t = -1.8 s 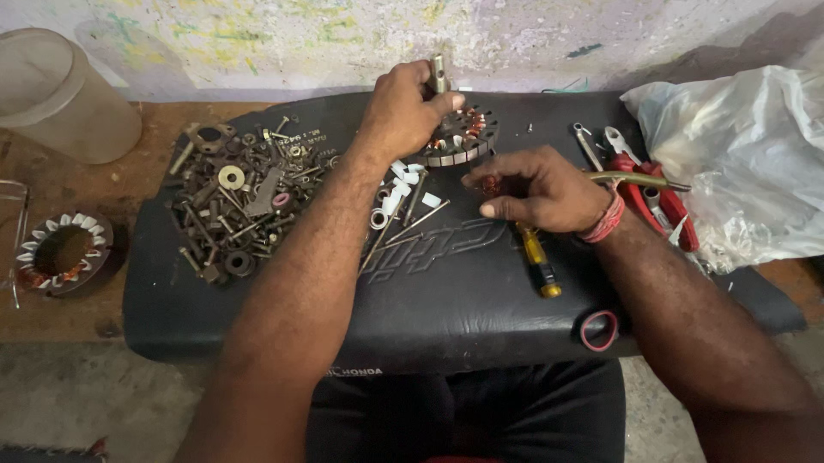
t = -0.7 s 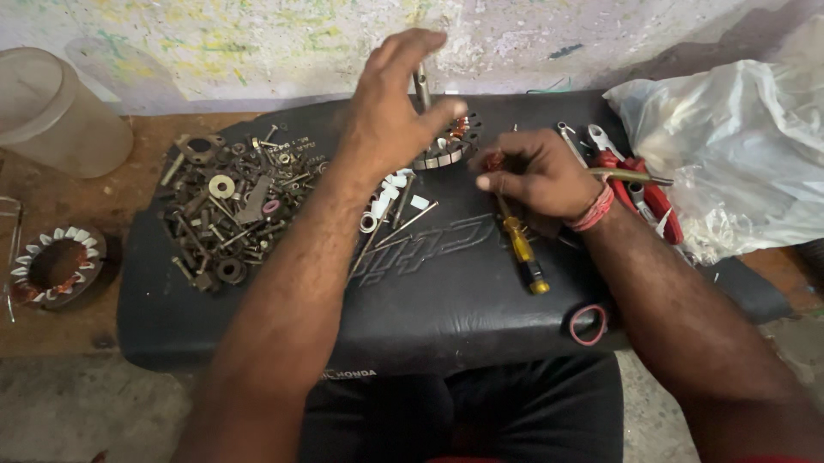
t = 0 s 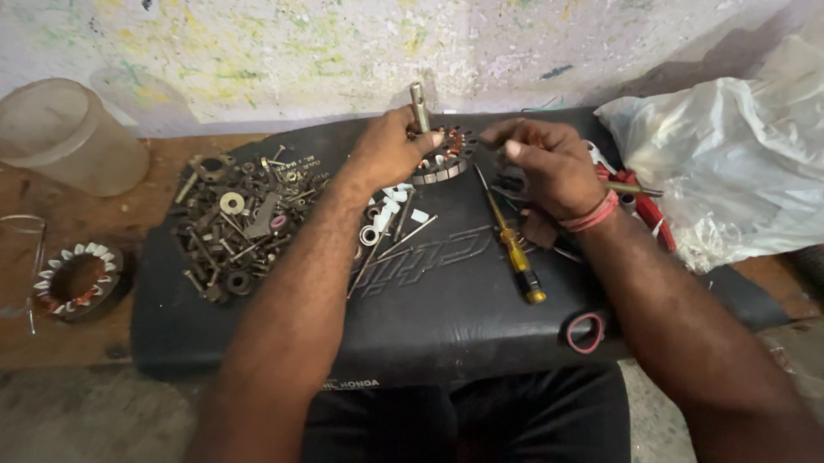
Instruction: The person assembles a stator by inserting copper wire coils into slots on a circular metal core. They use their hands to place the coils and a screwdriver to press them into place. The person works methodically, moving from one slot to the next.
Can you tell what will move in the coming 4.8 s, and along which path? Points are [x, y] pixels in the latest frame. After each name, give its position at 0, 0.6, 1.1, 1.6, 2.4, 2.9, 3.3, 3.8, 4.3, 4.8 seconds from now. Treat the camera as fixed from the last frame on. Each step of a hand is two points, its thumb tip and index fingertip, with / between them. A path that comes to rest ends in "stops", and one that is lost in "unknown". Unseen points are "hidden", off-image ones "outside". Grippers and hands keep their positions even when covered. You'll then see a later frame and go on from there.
round metal stator with upright shaft: [434, 149] [435, 150] [433, 152] [400, 145] stops
small copper wire coil: [509, 155] [500, 157] hidden hidden [503, 159] [498, 153] [498, 146] [499, 136] [494, 154] [492, 158]
left hand: [441, 139]/[428, 126] [443, 137]/[427, 126] [443, 142]/[426, 125] [509, 184]/[507, 109] [499, 170]/[525, 129] [486, 158]/[484, 150] [511, 161]/[501, 130] [491, 146]/[480, 141] [489, 180]/[489, 172] [483, 163]/[475, 157]
right hand: [512, 151]/[496, 142] [480, 171]/[487, 169] [494, 149]/[503, 160] [521, 151]/[498, 142] [519, 162]/[502, 159] [511, 160]/[502, 151] [504, 158]/[518, 142] [491, 175]/[477, 147] [502, 155]/[499, 156] [500, 164]/[498, 170]

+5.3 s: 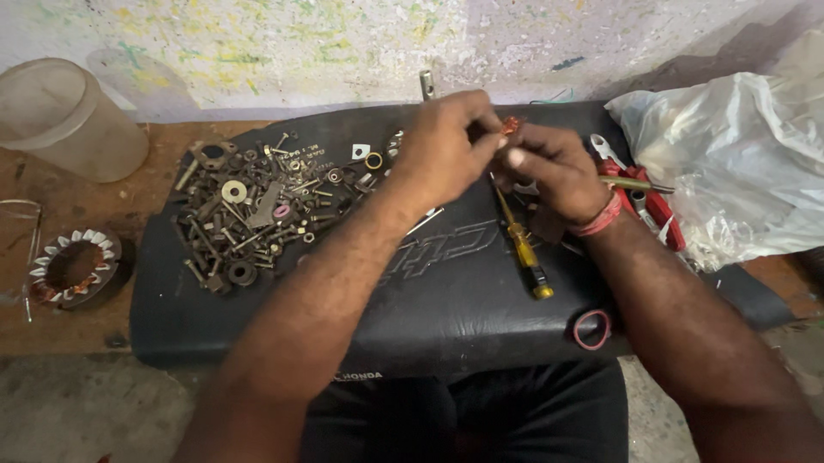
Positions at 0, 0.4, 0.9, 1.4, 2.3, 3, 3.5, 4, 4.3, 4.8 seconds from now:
round metal stator with upright shaft: [400, 139] [400, 139] [400, 139] [400, 139] [447, 141] stops
small copper wire coil: [510, 127] [509, 152] [509, 150] [508, 149] hidden hidden hidden hidden hidden [492, 180]
left hand: [497, 140]/[490, 135] [510, 158]/[514, 145] [503, 154]/[511, 133] [444, 87]/[442, 68] [439, 104]/[425, 60] [433, 100]/[420, 94] [431, 99]/[424, 92] [436, 99]/[424, 96] stops
right hand: [512, 155]/[500, 165] [526, 134]/[502, 153] [531, 143]/[491, 142] [508, 162]/[501, 156] [524, 130]/[508, 151] [498, 160]/[499, 162] [482, 182]/[487, 164] [507, 141]/[521, 144] [527, 166]/[537, 173] [472, 201]/[473, 176]

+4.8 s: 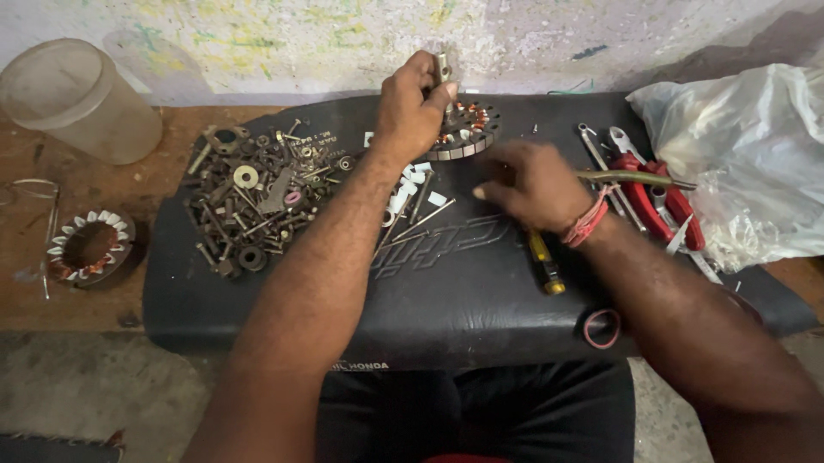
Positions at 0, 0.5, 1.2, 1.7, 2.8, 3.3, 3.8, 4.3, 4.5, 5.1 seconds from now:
small copper wire coil: [505, 170] [506, 166] [505, 156] [504, 149] hidden hidden [503, 175] [502, 173] [501, 172] hidden
right hand: [484, 191]/[485, 165] [484, 184]/[487, 186] [503, 148]/[511, 151] [489, 159]/[493, 165] [513, 142]/[516, 144] [498, 156]/[510, 146] [478, 190]/[482, 186] [500, 154]/[506, 145] [481, 185]/[485, 167] [534, 118]/[543, 130]

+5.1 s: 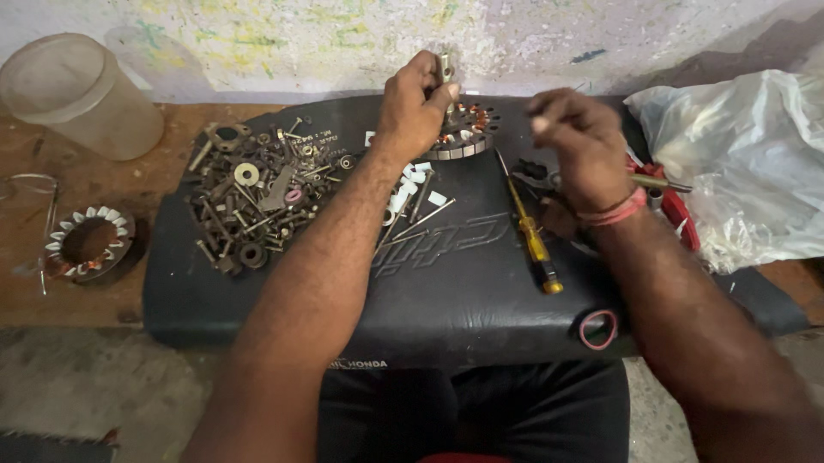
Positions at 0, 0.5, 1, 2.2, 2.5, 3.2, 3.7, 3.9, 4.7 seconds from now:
right hand: [536, 121]/[544, 133] [492, 172]/[502, 152] [532, 135]/[545, 140] [528, 144]/[519, 152] [506, 142]/[514, 145] [480, 184]/[482, 175] [490, 162]/[490, 162] [485, 168]/[485, 166] [484, 153]/[491, 150]

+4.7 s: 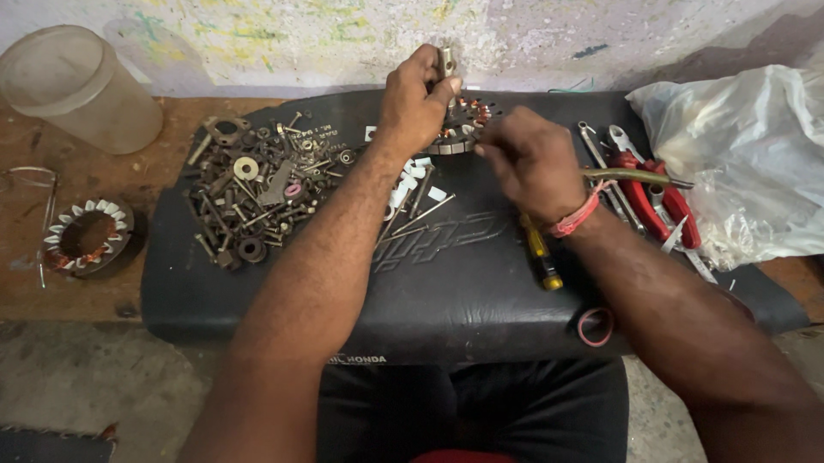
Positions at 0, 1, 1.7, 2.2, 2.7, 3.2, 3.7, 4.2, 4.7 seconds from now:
right hand: [483, 149]/[490, 145] [485, 182]/[492, 165] [528, 109]/[521, 127] [486, 177]/[493, 154] [486, 170]/[501, 153] [525, 119]/[535, 123] [510, 131]/[517, 137] [514, 140]/[516, 144] [523, 116]/[528, 122]

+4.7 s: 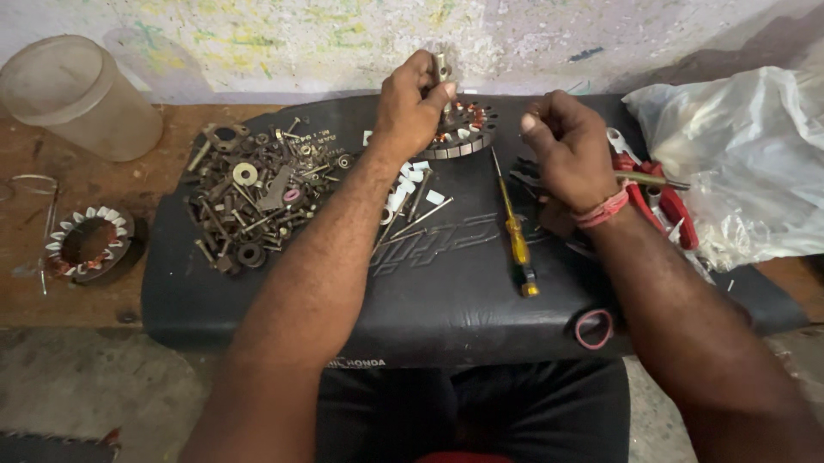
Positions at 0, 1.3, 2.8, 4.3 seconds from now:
round metal stator with upright shaft: [453, 126] [454, 126] [426, 126] [426, 126]
left hand: [450, 86]/[438, 83] [449, 94]/[439, 86] [528, 125]/[526, 110] [525, 112]/[515, 104]
right hand: [520, 119]/[526, 125] [560, 117]/[560, 112] [543, 143]/[532, 114] [549, 137]/[583, 56]

